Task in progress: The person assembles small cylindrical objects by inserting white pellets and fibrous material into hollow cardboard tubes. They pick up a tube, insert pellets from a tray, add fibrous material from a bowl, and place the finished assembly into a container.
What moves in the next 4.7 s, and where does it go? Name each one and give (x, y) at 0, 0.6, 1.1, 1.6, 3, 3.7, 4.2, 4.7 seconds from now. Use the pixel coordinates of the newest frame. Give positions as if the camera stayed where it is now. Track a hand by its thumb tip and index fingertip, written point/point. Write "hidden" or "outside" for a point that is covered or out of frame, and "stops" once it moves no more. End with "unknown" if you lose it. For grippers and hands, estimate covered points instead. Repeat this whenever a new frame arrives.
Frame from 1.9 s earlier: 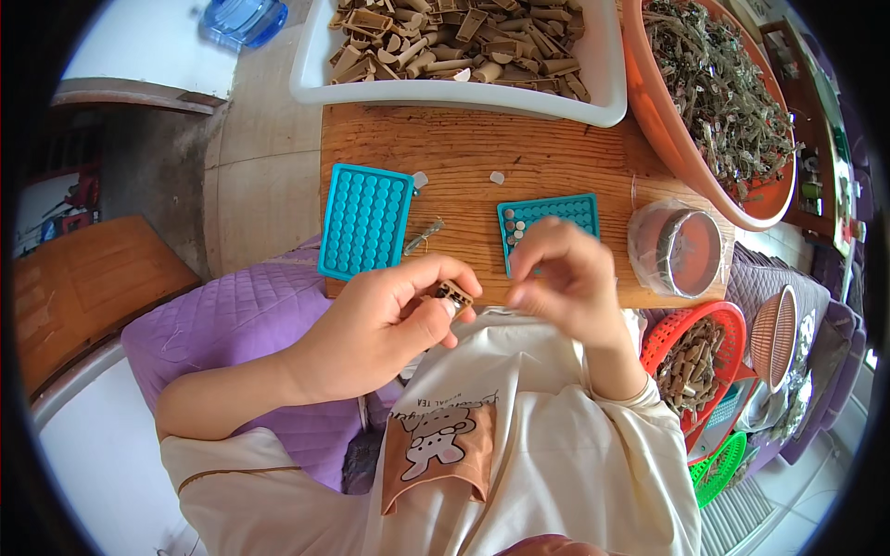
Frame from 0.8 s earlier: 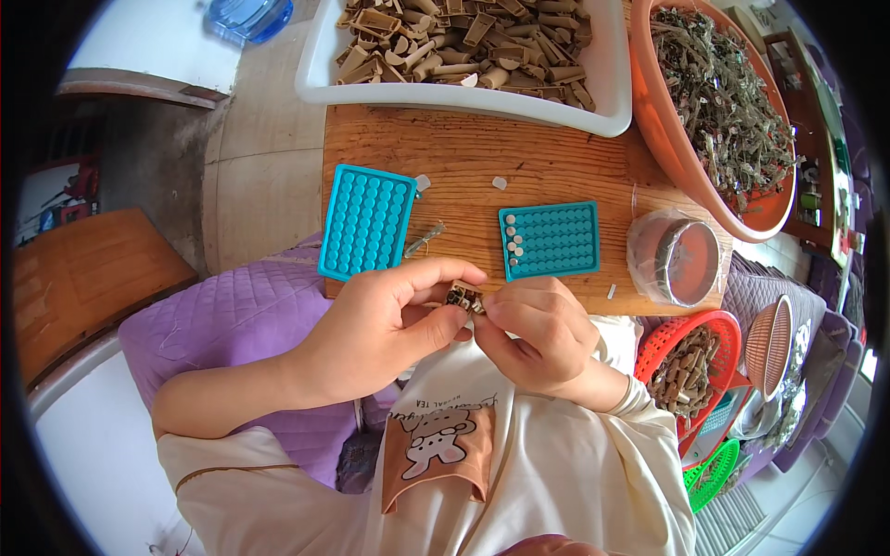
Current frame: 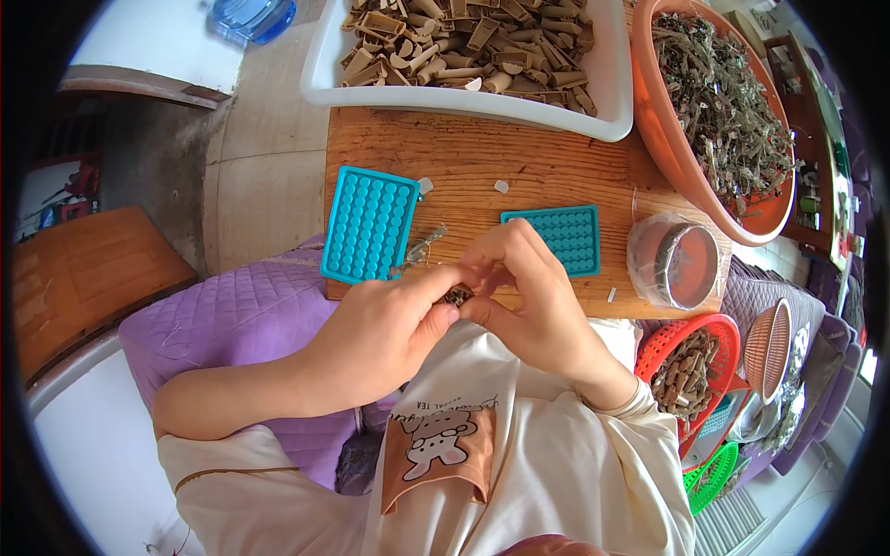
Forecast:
brown plastic half shell: (458, 295) (433, 276) (443, 272) (415, 225) (440, 297) (426, 282) (434, 274) (438, 282)
brown plastic half shell cover: hidden hidden hidden (538, 100) (442, 319) (427, 303) (431, 285) (440, 290)
left hand: (443, 313)/(463, 282) (448, 269)/(459, 250) (460, 285)/(469, 252) (397, 214)/(423, 183) (454, 343)/(443, 259) (455, 337)/(440, 262) (441, 302)/(455, 277) (434, 264)/(464, 265)
right hand: (469, 305)/(467, 272) (451, 91)/(456, 66) (470, 42)/(482, 36) (531, 126)/(528, 107) (353, 325)/(364, 294) (360, 321)/(367, 304) (642, 257)/(645, 250) (668, 244)/(671, 239)

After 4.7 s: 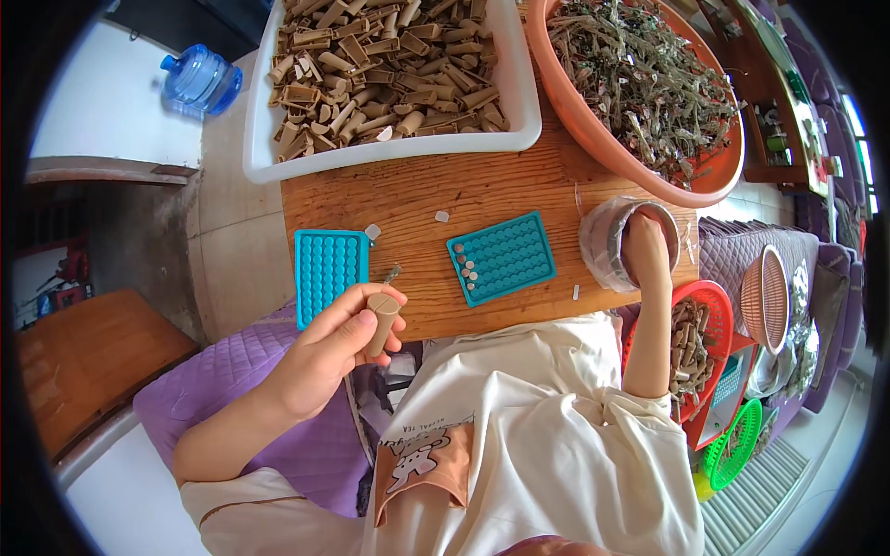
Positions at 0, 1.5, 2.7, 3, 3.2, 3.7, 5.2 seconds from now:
brown plastic half shell cover: (381, 327) (385, 312) (396, 324) (397, 324) (396, 324) (399, 328) (391, 303)
small clear plastic tab: hidden (642, 222) (404, 305) (404, 307) (401, 307) (409, 311) hidden
left hand: (369, 306)/(400, 301) (355, 288)/(389, 283) (374, 302)/(405, 288) (376, 304)/(406, 290) (374, 306)/(406, 289) (376, 309)/(412, 291) (386, 332)/(386, 288)
right hand: (626, 228)/(629, 222) (654, 219)/(648, 210) (426, 301)/(428, 296) (422, 303)/(425, 299) (426, 311)/(427, 305) (434, 325)/(431, 315) (396, 325)/(413, 289)

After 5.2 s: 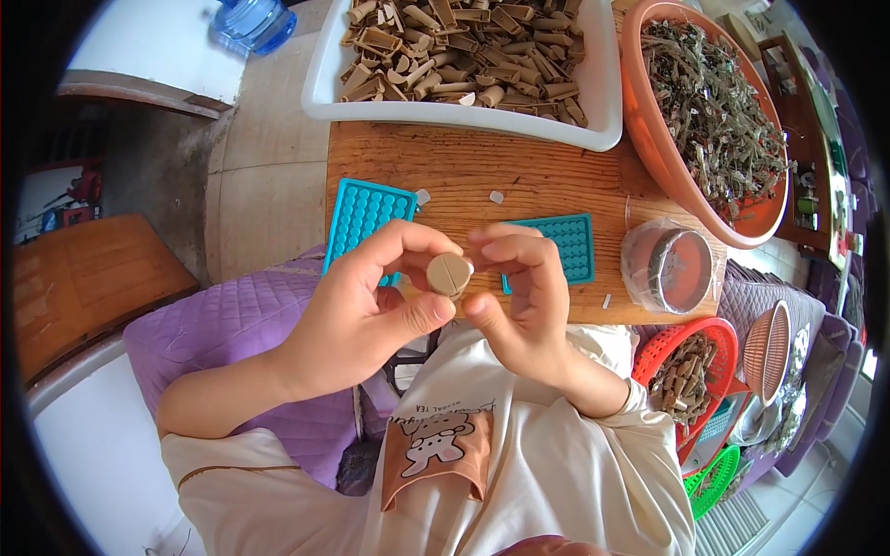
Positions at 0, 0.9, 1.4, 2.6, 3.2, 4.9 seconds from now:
left hand: (450, 303)/(454, 255) (436, 336)/(426, 295) (391, 329)/(385, 317) (388, 331)/(395, 312) (404, 331)/(410, 311) (462, 324)/(472, 293)
right hand: (456, 298)/(481, 263) (714, 317)/(729, 292) (705, 280)/(711, 248) (521, 47)/(506, 30) (448, 10)/(438, 1) (813, 115)/(803, 93)

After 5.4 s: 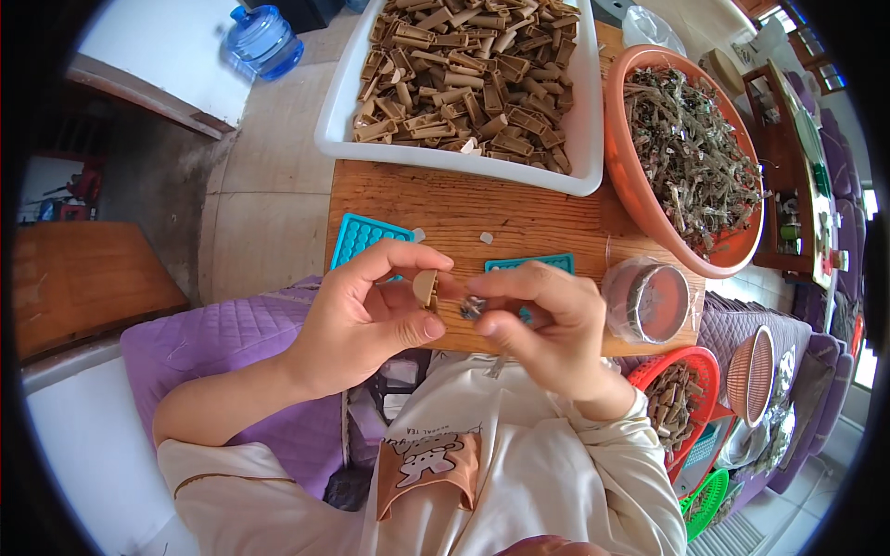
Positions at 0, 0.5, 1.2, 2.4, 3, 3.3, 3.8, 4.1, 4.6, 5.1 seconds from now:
brown plastic half shell: (426, 289) (431, 304) (442, 318) (396, 266) (392, 253) (395, 252) (418, 280) (431, 307) (447, 344) (444, 331)
bundled wire light string with switch: (473, 307) (446, 316) (444, 332) (419, 302) (424, 340) (427, 304) (418, 289) (424, 288) (448, 329) (444, 313)
left hand: (442, 329)/(446, 265) (446, 346)/(445, 280) (449, 361)/(460, 299) (388, 262)/(402, 221) (371, 236)/(398, 217) (388, 245)/(408, 218) (428, 296)/(436, 270) (437, 297)/(448, 273) (458, 347)/(468, 316) (457, 331)/(463, 304)
right hand: (477, 317)/(479, 277) (450, 322)/(461, 313) (440, 340)/(451, 295) (439, 298)/(453, 281) (419, 289)/(442, 265) (415, 295)/(442, 256) (412, 297)/(433, 268) (491, 277)/(484, 250) (506, 288)/(514, 269) (519, 284)/(513, 267)

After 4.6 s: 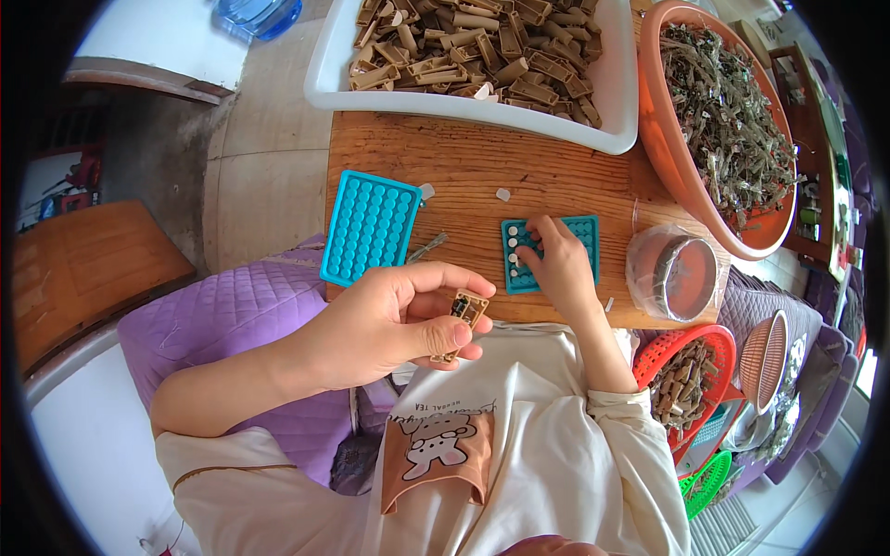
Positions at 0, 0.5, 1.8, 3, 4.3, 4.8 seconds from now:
brown plastic half shell: (459, 324) (455, 309) (466, 308) (459, 311) (478, 314) (481, 319)
bundled wire light string with switch: (460, 306) (455, 288) hidden hidden hidden hidden
left hand: (472, 330)/(484, 289) (471, 312)/(479, 275) (468, 333)/(486, 295) (460, 324)/(475, 311) (469, 336)/(487, 297) (473, 343)/(493, 294)
right hand: (524, 250)/(534, 230) (539, 247)/(534, 229) (520, 236)/(523, 223) (526, 245)/(534, 225) (483, 322)/(505, 333) (486, 330)/(509, 347)

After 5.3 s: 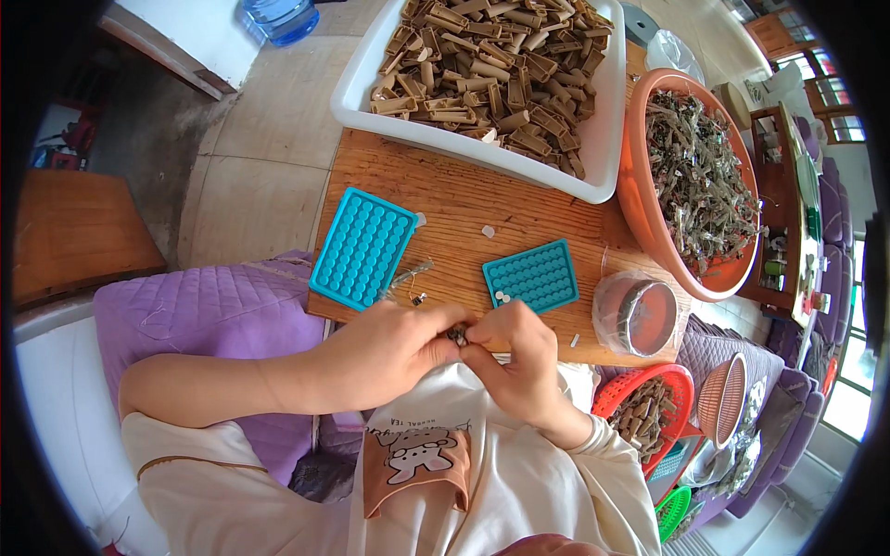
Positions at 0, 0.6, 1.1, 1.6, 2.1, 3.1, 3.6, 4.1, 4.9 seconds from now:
brown plastic half shell: (458, 335) (461, 321) (463, 329) (455, 298) (442, 239) (451, 251) (450, 289) (434, 262) (414, 279)
brown plastic half shell cover: hidden hidden hidden (581, 208) (506, 245) (464, 266) (463, 290) (434, 271) (417, 285)
bundled wire light string with switch: hidden hidden hidden hidden hidden (373, 213) (343, 209) hidden hidden
left hand: (453, 357)/(467, 326) (465, 340)/(484, 321) (466, 351)/(486, 325) (449, 279)/(477, 259) (426, 228)/(447, 185) (454, 298)/(461, 231) (469, 324)/(466, 265) (435, 261)/(452, 267) (414, 242)/(448, 262)
right hand: (461, 351)/(470, 328) (496, 105)/(512, 85) (499, 101)/(507, 90) (586, 227)/(596, 212) (490, 272)/(493, 235) (428, 283)/(448, 253) (355, 304)/(363, 282) (637, 313)/(634, 305) (639, 305)/(641, 297)

